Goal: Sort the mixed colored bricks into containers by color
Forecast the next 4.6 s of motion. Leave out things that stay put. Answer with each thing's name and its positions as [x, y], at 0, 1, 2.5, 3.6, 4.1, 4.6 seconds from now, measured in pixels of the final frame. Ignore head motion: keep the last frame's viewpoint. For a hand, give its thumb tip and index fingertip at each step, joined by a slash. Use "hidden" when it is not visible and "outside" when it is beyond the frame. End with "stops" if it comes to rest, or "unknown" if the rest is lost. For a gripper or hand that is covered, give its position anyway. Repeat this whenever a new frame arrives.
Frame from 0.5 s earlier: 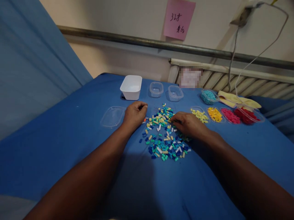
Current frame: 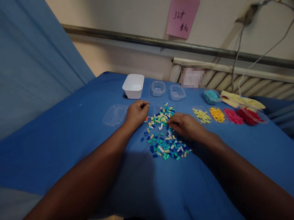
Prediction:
right hand: [171, 124]/[168, 126] [179, 129]/[174, 129] [181, 118]/[179, 120] [172, 135]/[168, 122] [160, 137]/[157, 122] [169, 171]/[160, 148]

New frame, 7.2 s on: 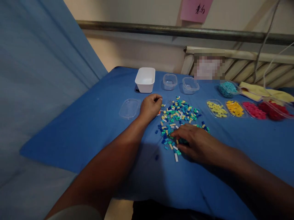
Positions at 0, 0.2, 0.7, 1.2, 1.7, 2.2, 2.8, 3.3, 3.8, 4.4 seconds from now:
left hand: [160, 99]/[162, 99] [160, 99]/[162, 99] [160, 99]/[162, 99] [160, 100]/[162, 99] [160, 100]/[162, 99] [160, 100]/[162, 99] [159, 103]/[162, 99] [163, 111]/[165, 107] [164, 112]/[164, 113] [164, 109]/[160, 111]
right hand: [178, 144]/[171, 140] [178, 143]/[172, 138] [168, 117]/[163, 117] [171, 114]/[166, 113] [165, 115]/[166, 116] [168, 117]/[168, 119] [220, 107]/[217, 105] [215, 120]/[209, 119] [210, 123]/[204, 124] [207, 121]/[203, 122]

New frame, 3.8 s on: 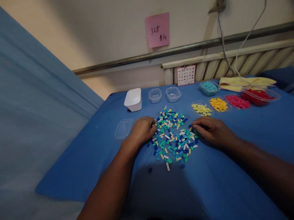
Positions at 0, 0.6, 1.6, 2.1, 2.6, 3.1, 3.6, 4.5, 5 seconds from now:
left hand: [155, 126]/[156, 126] [154, 123]/[153, 125] [183, 97]/[183, 99] [153, 119]/[154, 120] [160, 126]/[163, 127] [161, 124]/[163, 126] [163, 122]/[163, 124] [181, 99]/[182, 99] [163, 113]/[164, 115]

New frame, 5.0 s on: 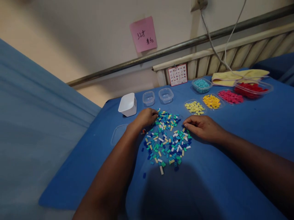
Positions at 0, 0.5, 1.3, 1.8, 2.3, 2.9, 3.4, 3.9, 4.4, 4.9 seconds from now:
left hand: [157, 116]/[159, 118] [154, 117]/[156, 117] [161, 118]/[161, 119] [160, 121]/[163, 120] [160, 117]/[163, 117] [188, 100]/[191, 100] [181, 103]/[183, 103] [157, 110]/[161, 110] [162, 110]/[166, 110] [174, 106]/[176, 106]

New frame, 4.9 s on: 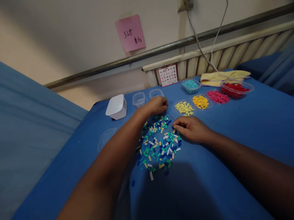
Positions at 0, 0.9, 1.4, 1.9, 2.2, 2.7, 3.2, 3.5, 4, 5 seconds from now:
left hand: [164, 109]/[167, 108] [149, 123]/[154, 122] [152, 120]/[154, 120] [156, 119]/[160, 118] [158, 119]/[163, 120] [156, 119]/[160, 118] [155, 120]/[158, 120] [157, 120]/[161, 121] [156, 121]/[160, 124] [177, 105]/[181, 102]

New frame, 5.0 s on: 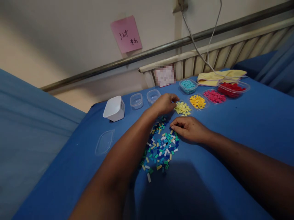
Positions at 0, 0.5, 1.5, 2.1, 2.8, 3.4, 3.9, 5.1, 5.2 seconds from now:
left hand: [174, 105]/[178, 103] [150, 126]/[151, 129] [153, 135]/[154, 138] [155, 129]/[159, 129] [181, 110]/[186, 107] [150, 129]/[154, 128] [155, 131]/[157, 131] [161, 129]/[161, 132] [161, 129]/[160, 131]
right hand: [173, 128]/[172, 131] [172, 129]/[172, 131] [173, 130]/[172, 132] [172, 129]/[171, 131] [170, 132]/[168, 133] [170, 129]/[166, 127] [172, 128]/[165, 126] [173, 126]/[169, 126] [173, 127]/[168, 127]

